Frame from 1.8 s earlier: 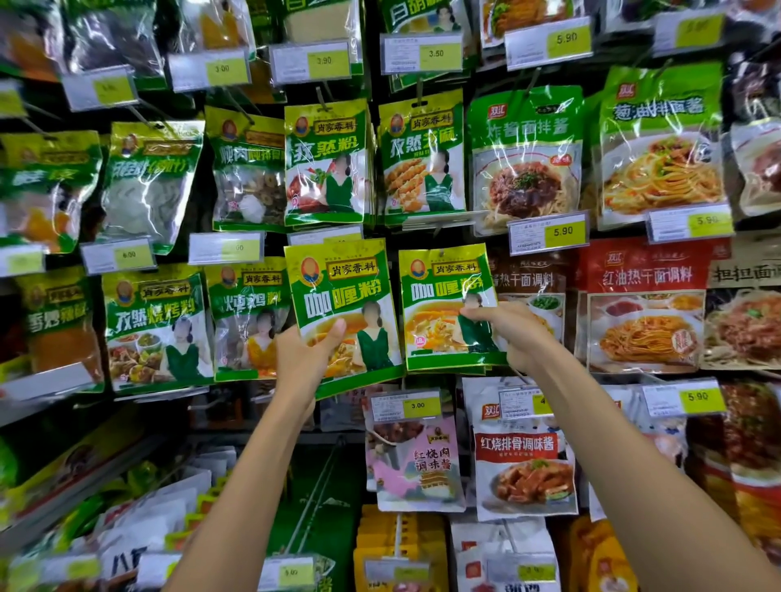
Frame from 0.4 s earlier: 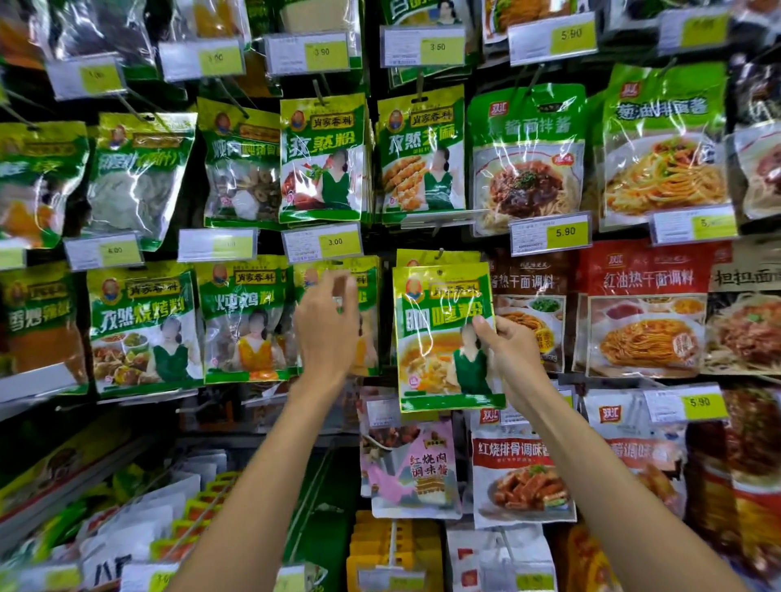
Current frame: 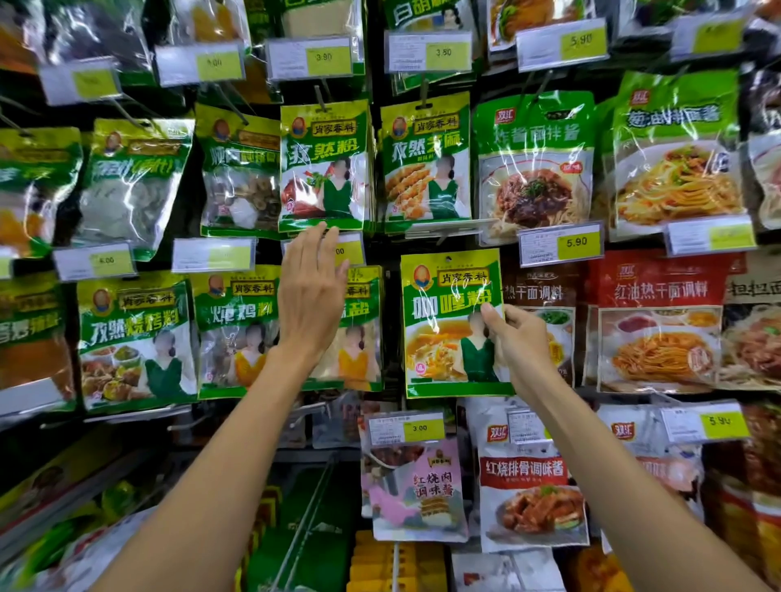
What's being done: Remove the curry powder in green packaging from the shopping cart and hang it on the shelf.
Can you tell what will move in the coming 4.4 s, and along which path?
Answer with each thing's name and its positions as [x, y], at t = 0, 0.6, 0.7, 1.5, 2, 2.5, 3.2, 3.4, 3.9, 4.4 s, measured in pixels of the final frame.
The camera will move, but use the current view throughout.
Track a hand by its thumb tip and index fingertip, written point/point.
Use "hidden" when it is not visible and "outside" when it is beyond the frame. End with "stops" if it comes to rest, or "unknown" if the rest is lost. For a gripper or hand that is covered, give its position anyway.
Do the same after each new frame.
green curry powder packet: [454, 323] [442, 325] [439, 326] [666, 442] stops
left hand: [342, 260]/[326, 232] [342, 261]/[324, 233] [342, 261]/[325, 233] outside outside outside outside outside outside [735, 576]/outside
right hand: [484, 301]/[480, 330] [475, 307]/[477, 335] [470, 309]/[473, 335] outside unknown

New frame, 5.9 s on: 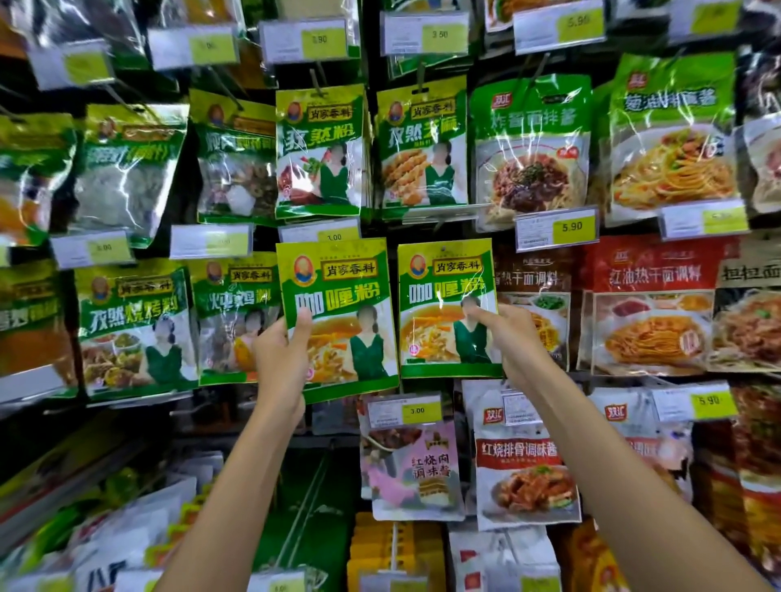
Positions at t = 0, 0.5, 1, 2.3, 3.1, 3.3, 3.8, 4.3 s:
green curry powder packet: [339, 319] [374, 324] [453, 330] [443, 312] [439, 298] stops
left hand: [305, 302]/[319, 322] [339, 308]/[344, 336] [378, 280]/[381, 279] [340, 249]/[320, 218] outside outside outside outside
right hand: [463, 305]/[463, 320] [495, 316]/[507, 309] [476, 320]/[478, 321] [453, 310]/[472, 309] outside outside unknown

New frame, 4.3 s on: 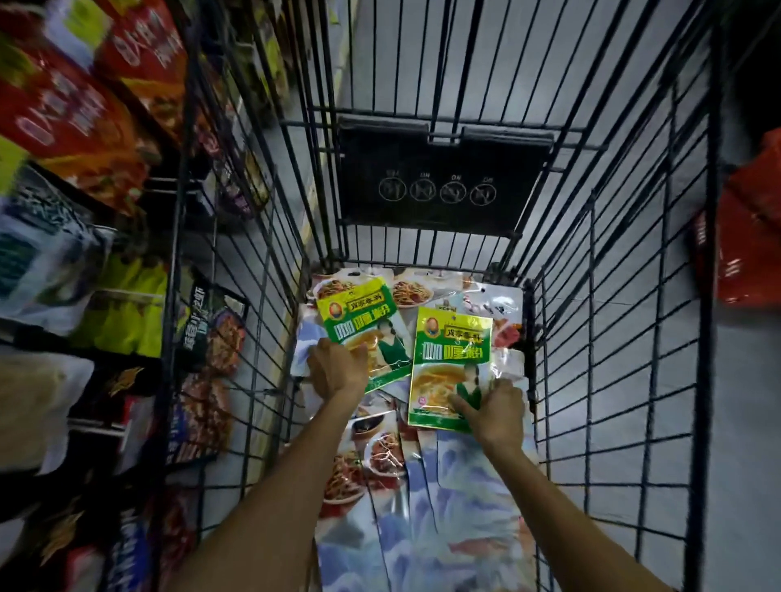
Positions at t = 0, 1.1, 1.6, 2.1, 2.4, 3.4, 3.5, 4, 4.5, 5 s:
green curry powder packet: [449, 369] [466, 280] hidden hidden hidden hidden hidden hidden hidden hidden
green curry powder packet: [364, 333] outside hidden hidden hidden hidden hidden hidden hidden hidden
left hand: [362, 343]/[326, 346] [17, 418]/outside unknown
right hand: [448, 395]/[485, 394] [495, 335]/[497, 275] unknown

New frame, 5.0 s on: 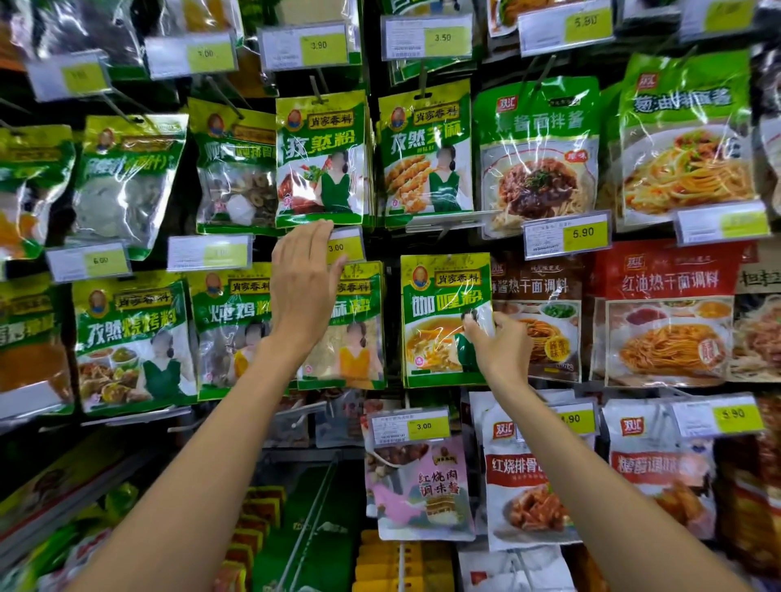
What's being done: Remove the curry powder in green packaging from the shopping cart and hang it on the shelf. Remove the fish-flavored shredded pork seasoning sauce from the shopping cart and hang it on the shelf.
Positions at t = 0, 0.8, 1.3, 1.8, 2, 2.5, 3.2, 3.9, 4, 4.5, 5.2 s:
left hand: [345, 254]/[325, 224] outside/[708, 589] outside outside outside outside outside outside outside outside outside
right hand: [468, 314]/[476, 337] outside unknown

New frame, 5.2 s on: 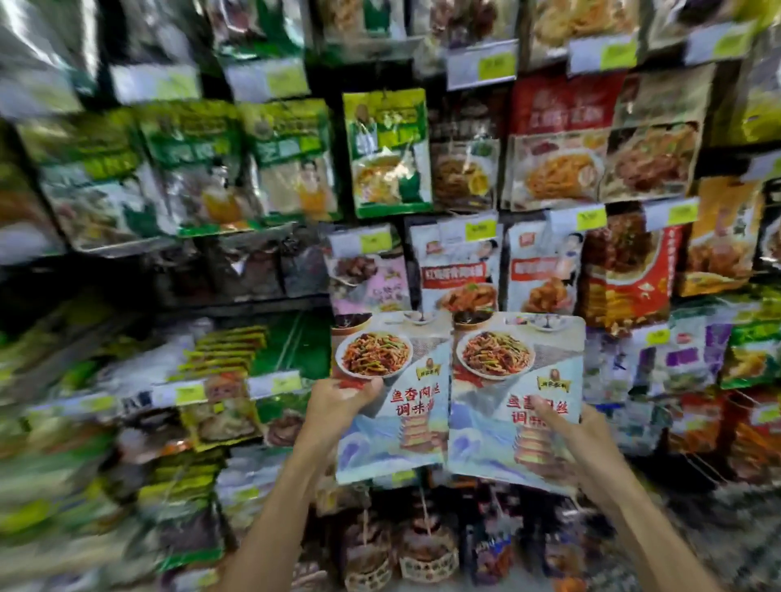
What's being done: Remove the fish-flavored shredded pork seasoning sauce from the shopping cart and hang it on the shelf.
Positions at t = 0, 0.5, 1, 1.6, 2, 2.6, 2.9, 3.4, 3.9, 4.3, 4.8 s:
light blue shredded pork sauce pouch: [515, 400] [319, 334] [290, 313] [296, 306] [306, 301] hidden hidden hidden hidden hidden hidden
light blue shredded pork sauce pouch: [390, 395] [207, 350] [186, 333] [193, 330] [232, 335] [283, 309] [290, 305] [288, 292] stops
left hand: [380, 381]/[375, 385] [197, 338]/[193, 340] [178, 322]/[176, 322] [187, 320]/[184, 318] [227, 326]/[226, 324] [276, 301]/[277, 300] [282, 297]/[280, 296] [280, 284]/[273, 301] [269, 317]/[255, 311] [454, 429]/[460, 432] outside
right hand: [530, 400]/[525, 406] [325, 329]/[330, 336] [296, 306]/[299, 310] [301, 299]/[305, 306] [324, 310]/[331, 303] [365, 256]/[372, 227] [357, 256]/[370, 230] [363, 253]/[371, 230] [380, 290]/[388, 267] [536, 483]/[537, 478] outside

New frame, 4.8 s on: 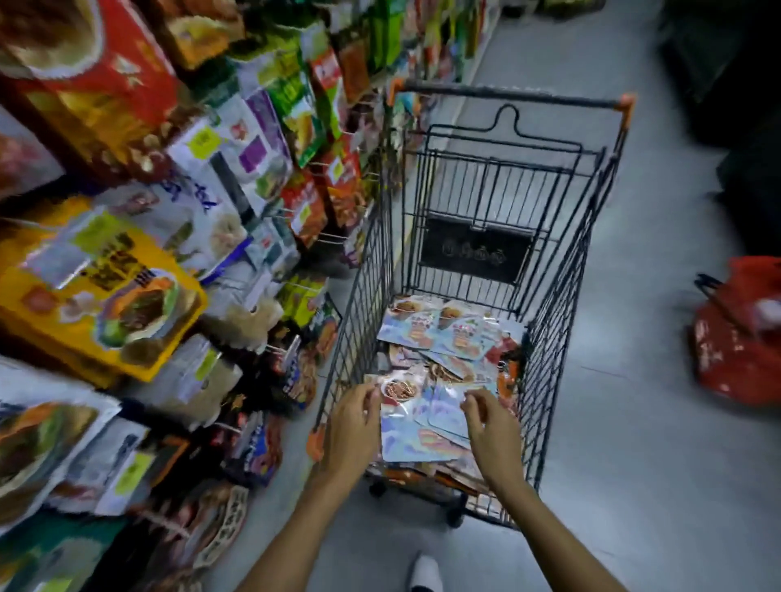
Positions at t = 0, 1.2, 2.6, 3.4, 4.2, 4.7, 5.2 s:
light blue shredded pork sauce pouch: [458, 403] [457, 400] outside hidden hidden hidden hidden
left hand: [374, 392]/[379, 397] [408, 402]/[398, 406] unknown
right hand: [468, 398]/[462, 403] [459, 407]/[467, 407] outside/[46, 466] unknown

